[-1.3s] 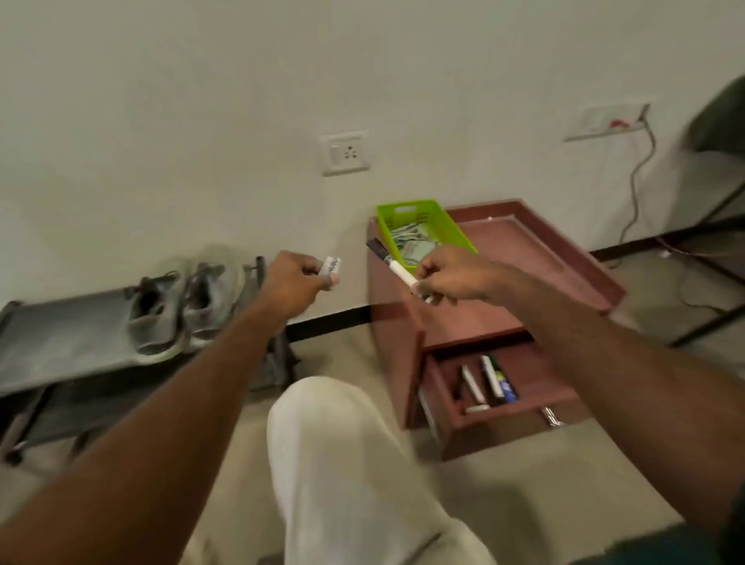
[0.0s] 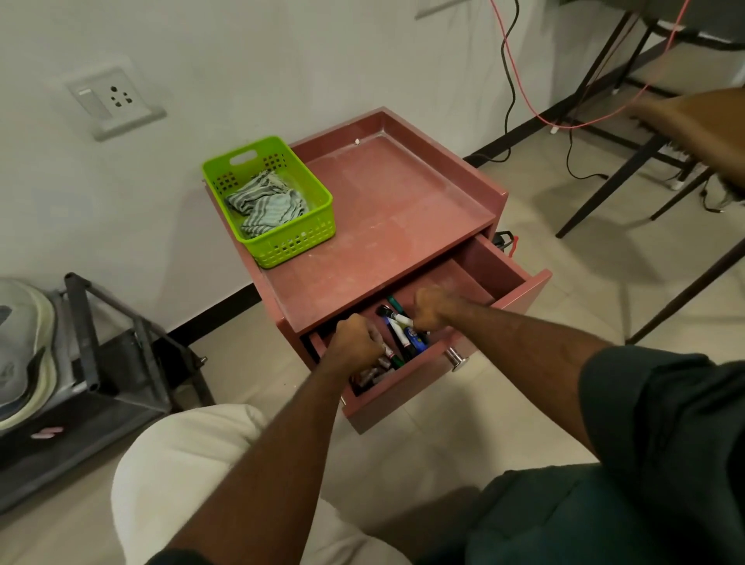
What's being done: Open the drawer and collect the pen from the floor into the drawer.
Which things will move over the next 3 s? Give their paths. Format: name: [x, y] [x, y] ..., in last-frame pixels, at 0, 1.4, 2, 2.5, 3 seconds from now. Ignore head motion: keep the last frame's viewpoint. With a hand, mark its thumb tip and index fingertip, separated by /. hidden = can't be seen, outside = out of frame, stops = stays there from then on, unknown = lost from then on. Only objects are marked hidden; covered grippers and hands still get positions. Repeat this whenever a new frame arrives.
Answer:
red wooden drawer: [448, 353] [427, 327] [398, 298] stops
left hand: [370, 349]/[375, 354] [400, 401]/[404, 349] [356, 368]/[351, 315] [354, 366]/[349, 312] [363, 355]/[357, 320]
right hand: [420, 327]/[427, 327] [458, 364]/[429, 330] [408, 333]/[389, 293] [394, 334]/[385, 294] [396, 337]/[387, 302]

